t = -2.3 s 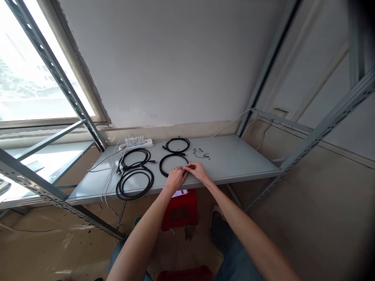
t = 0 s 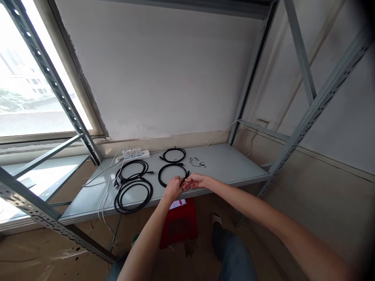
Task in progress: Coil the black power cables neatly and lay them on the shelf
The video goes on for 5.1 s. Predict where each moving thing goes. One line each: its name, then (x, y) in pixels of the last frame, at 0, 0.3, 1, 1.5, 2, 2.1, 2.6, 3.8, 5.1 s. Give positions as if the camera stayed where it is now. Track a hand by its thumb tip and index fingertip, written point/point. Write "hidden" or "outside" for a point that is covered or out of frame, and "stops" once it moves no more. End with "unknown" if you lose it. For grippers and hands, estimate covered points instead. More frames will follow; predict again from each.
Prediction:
right hand: (185, 182)/(184, 186) (185, 181)/(185, 186) (188, 182)/(187, 184) (185, 182)/(186, 184) (188, 181)/(186, 182) (188, 182)/(187, 184) (186, 180)/(185, 181) (189, 181)/(185, 182) (211, 167)/(212, 170)

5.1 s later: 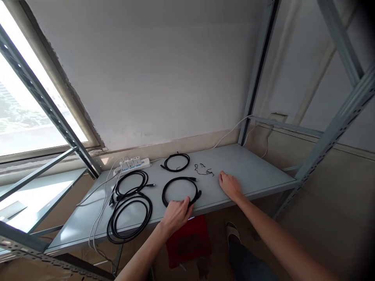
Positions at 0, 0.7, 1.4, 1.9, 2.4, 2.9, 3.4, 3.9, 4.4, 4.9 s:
coiled black power cable: (180, 193) (182, 192) (182, 192) (182, 192) (182, 192) (182, 192) (182, 192) (178, 189) (173, 189) (173, 188)
black twist tie: (201, 173) (201, 173) (201, 173) (201, 173) hidden hidden hidden hidden hidden (190, 176)
left hand: (192, 205)/(188, 206) (158, 208)/(173, 198) (168, 190)/(177, 186) (166, 193)/(174, 183) (167, 191)/(174, 182) (167, 192)/(174, 182) (165, 196)/(175, 183) (180, 180)/(182, 180) (185, 196)/(187, 191) (188, 191)/(186, 193)
right hand: (221, 175)/(221, 178) (220, 176)/(218, 175) (213, 173)/(211, 169) (208, 174)/(202, 171) (203, 173)/(200, 174) (204, 175)/(199, 174) (203, 174)/(196, 172) (199, 173)/(197, 176) (198, 172)/(197, 176) (194, 179)/(188, 178)

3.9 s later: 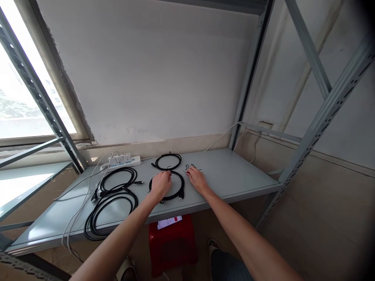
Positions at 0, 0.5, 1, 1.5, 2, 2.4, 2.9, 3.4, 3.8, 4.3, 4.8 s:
left hand: (170, 177)/(172, 178) (173, 194)/(176, 189) (176, 189)/(174, 191) (175, 189)/(173, 191) (175, 189)/(173, 191) (174, 189)/(173, 191) (177, 187)/(175, 189) (172, 257)/(180, 236) (159, 244)/(163, 219) (163, 236)/(164, 216) (163, 238)/(167, 221)
right hand: (189, 172)/(187, 176) (188, 171)/(187, 176) (184, 177)/(178, 176) (180, 176)/(177, 179) (187, 181)/(181, 182) (182, 178)/(182, 180) (183, 180)/(181, 182) (185, 179)/(179, 179) stops

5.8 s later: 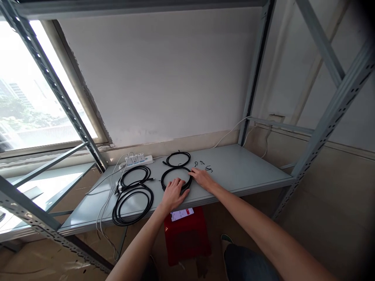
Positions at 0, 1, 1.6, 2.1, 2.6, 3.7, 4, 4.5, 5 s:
coiled black power cable: (176, 180) (173, 177) stops
left hand: (187, 187)/(186, 183) (178, 189)/(182, 186) (180, 188)/(182, 183) (182, 184)/(183, 182) (181, 184)/(181, 184) (178, 182)/(179, 183) (177, 186)/(180, 183) stops
right hand: (193, 174)/(189, 175) (190, 178)/(185, 180) (188, 180)/(182, 177) (190, 178)/(184, 171) (190, 175)/(185, 172) (190, 177)/(181, 173) (191, 178)/(183, 179) (183, 177)/(181, 183) (179, 177)/(180, 181)

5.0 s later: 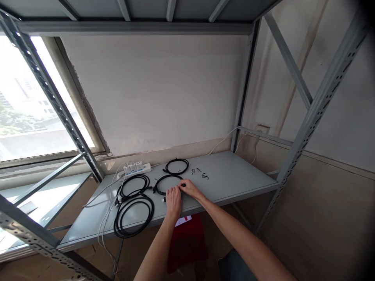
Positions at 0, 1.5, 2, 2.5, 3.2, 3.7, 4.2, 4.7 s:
left hand: (177, 197)/(179, 191) (178, 195)/(179, 189) (178, 196)/(178, 192) (188, 195)/(183, 195) (184, 190)/(181, 193) (182, 189)/(180, 192) (183, 190)/(181, 193) (185, 192)/(182, 193)
right hand: (179, 186)/(179, 190) (187, 179)/(187, 181) (185, 181)/(185, 182) (189, 179)/(188, 180) (187, 180)/(186, 183) (188, 181)/(187, 183) (185, 181)/(185, 183) (182, 182)/(183, 184)

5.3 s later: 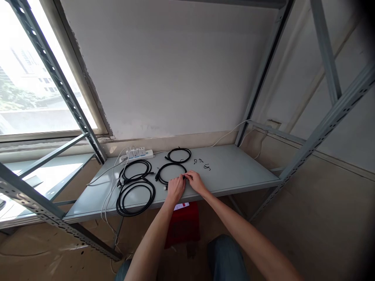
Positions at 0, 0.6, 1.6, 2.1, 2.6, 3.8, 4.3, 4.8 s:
right hand: (185, 174)/(182, 176) (188, 173)/(188, 175) (185, 177)/(187, 176) (188, 174)/(189, 173) (191, 171)/(189, 171) (190, 174)/(185, 174) stops

